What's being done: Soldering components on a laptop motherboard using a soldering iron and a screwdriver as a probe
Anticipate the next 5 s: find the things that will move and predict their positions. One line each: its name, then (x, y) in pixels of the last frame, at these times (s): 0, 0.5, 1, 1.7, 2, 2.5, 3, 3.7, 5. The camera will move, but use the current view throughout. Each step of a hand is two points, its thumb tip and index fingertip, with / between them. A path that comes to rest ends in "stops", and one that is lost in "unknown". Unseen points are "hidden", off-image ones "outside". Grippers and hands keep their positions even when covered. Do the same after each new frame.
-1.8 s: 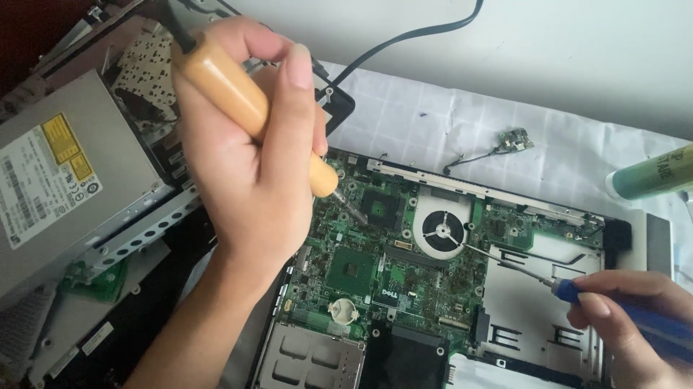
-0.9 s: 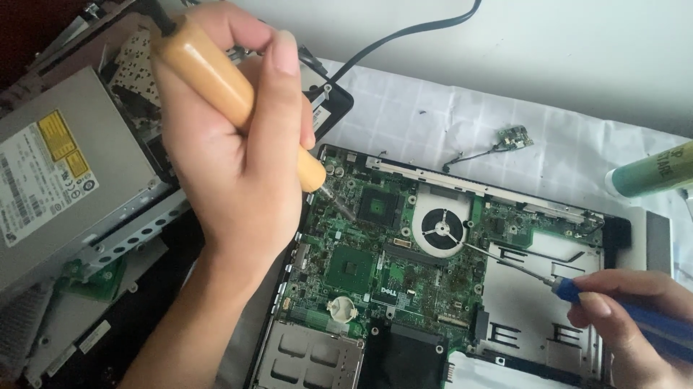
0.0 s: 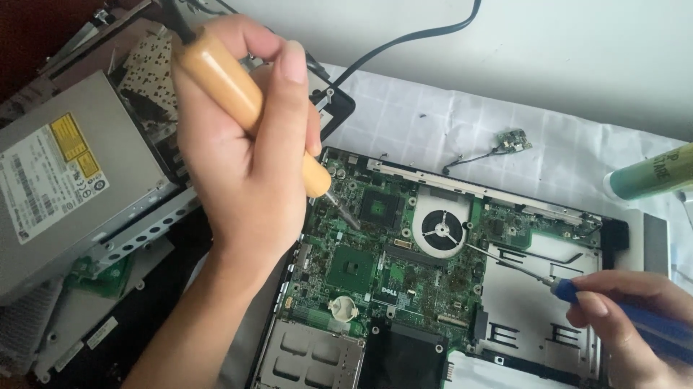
wooden-handled soldering iron: (253, 119) (271, 121) (270, 120) (260, 119) (251, 117) (250, 115) (254, 117) (258, 120) (275, 129)
left hand: (291, 60)/(273, 65) (312, 66)/(296, 71) (312, 68)/(297, 72) (305, 63)/(285, 65) (295, 54)/(279, 63) (295, 56)/(274, 61) (298, 57)/(281, 63) (305, 60)/(288, 66) (323, 73)/(306, 76)

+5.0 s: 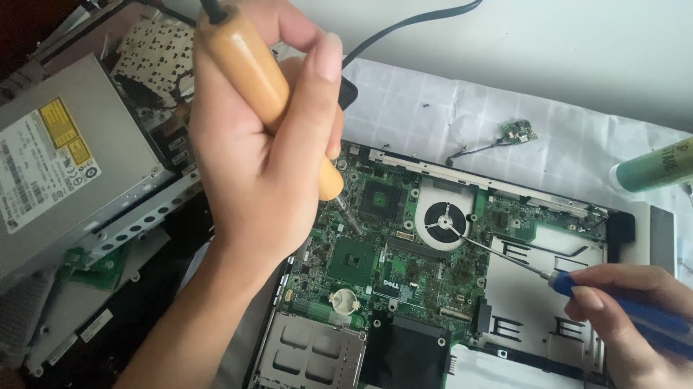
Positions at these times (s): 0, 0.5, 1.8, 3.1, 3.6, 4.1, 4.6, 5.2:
wooden-handled soldering iron: (277, 115) (285, 114) (289, 111) (284, 108) (286, 112) (290, 116) (325, 139) (343, 149)
left hand: (328, 56)/(309, 58) (339, 61)/(330, 59) (337, 59)/(329, 58) (333, 54)/(324, 49) (335, 57)/(327, 49) (344, 62)/(335, 57) (337, 58)/(321, 90) (353, 96)/(350, 95)

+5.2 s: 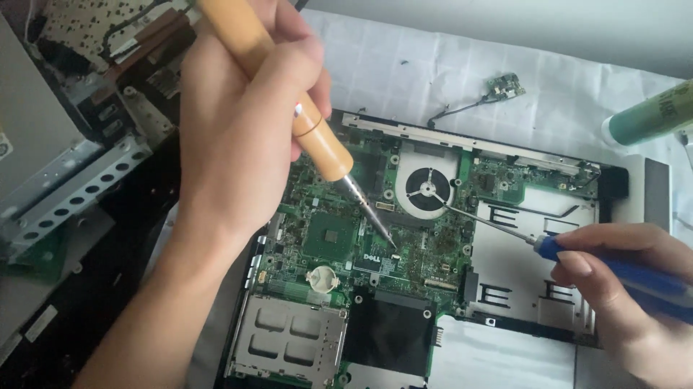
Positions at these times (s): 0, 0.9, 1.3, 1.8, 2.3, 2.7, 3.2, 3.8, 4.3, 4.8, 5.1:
wooden-handled soldering iron: (304, 119) (306, 136) (312, 136) (344, 149) (351, 148) (351, 146) (346, 142) stops
blue-handled screwdriver: (557, 251) (552, 273) (549, 274) (565, 291) (560, 287) (561, 286) (561, 285) (553, 281) stops
left hand: (310, 53)/(307, 51) (297, 46)/(290, 50) (295, 44)/(291, 53) (322, 44)/(327, 118) (328, 47)/(338, 123) (331, 44)/(340, 121) (326, 35)/(340, 130) (326, 35)/(340, 125) (323, 39)/(334, 112) (318, 42)/(327, 102) (321, 39)/(333, 114)
right hand: (563, 249)/(564, 244) (558, 282)/(545, 258) (554, 282)/(543, 260) (580, 272)/(557, 280) (570, 263)/(553, 279) (569, 263)/(552, 276) (568, 263)/(552, 276) (557, 267)/(540, 269) (557, 268)/(541, 282) (558, 267)/(547, 278) (557, 267)/(546, 276)

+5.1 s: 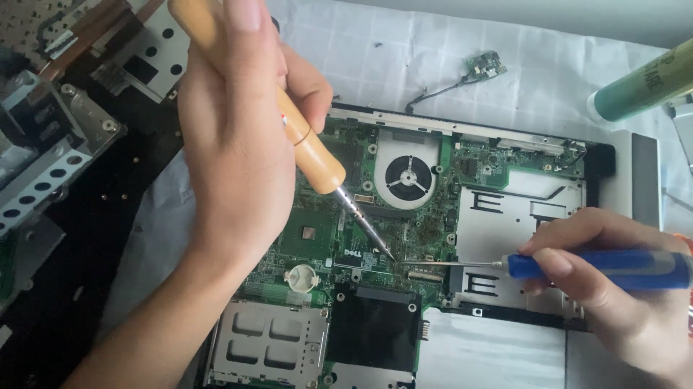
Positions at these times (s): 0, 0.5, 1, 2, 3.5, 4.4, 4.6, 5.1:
wooden-handled soldering iron: (297, 130) (294, 128) (297, 129) (305, 143) stops
blue-handled screwdriver: (536, 266) (534, 270) (542, 270) (545, 265) (529, 251) stops
left hand: (247, 10)/(284, 99) (244, 10)/(278, 97) (249, 10)/(277, 98) (281, 15)/(298, 92) (282, 30)/(285, 79) (288, 30)/(290, 84) (289, 29)/(287, 87) (283, 27)/(290, 81)
right hand: (540, 249)/(530, 258) (537, 257)/(527, 266) (548, 248)/(534, 265) (538, 247)/(527, 262) (533, 244)/(517, 241) stops

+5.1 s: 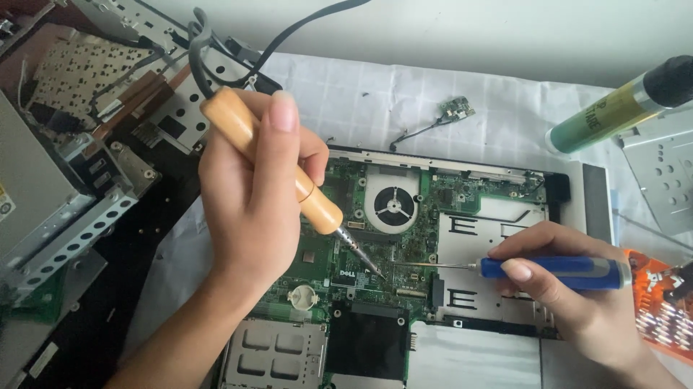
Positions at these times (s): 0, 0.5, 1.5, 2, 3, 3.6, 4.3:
wooden-handled soldering iron: (304, 188) (288, 177) stops
left hand: (289, 109)/(294, 140) (255, 104)/(270, 115) (256, 101)/(270, 122) (262, 102)/(275, 126) (258, 102)/(271, 126) (262, 101)/(271, 129) (253, 99)/(264, 116)

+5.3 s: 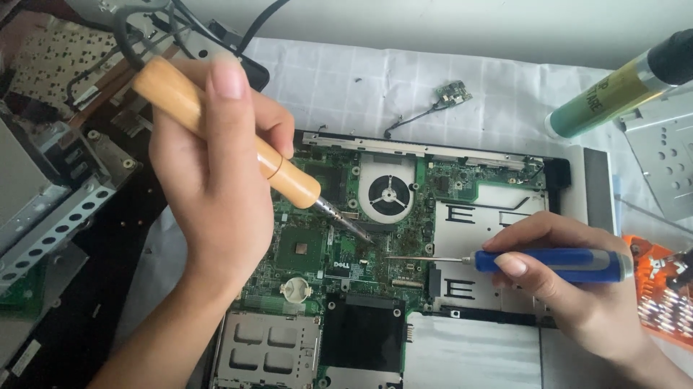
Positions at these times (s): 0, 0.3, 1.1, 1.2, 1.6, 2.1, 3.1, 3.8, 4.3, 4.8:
wooden-handled soldering iron: (270, 161) (246, 150) (258, 155) (261, 157) (261, 159) (255, 157) (246, 156) (256, 157) stops
left hand: (230, 74)/(247, 102) (197, 49)/(228, 104) (219, 61)/(236, 89) (225, 62)/(246, 102) (227, 66)/(242, 104) (216, 64)/(236, 102) (201, 55)/(222, 95) (217, 63)/(235, 101) stops

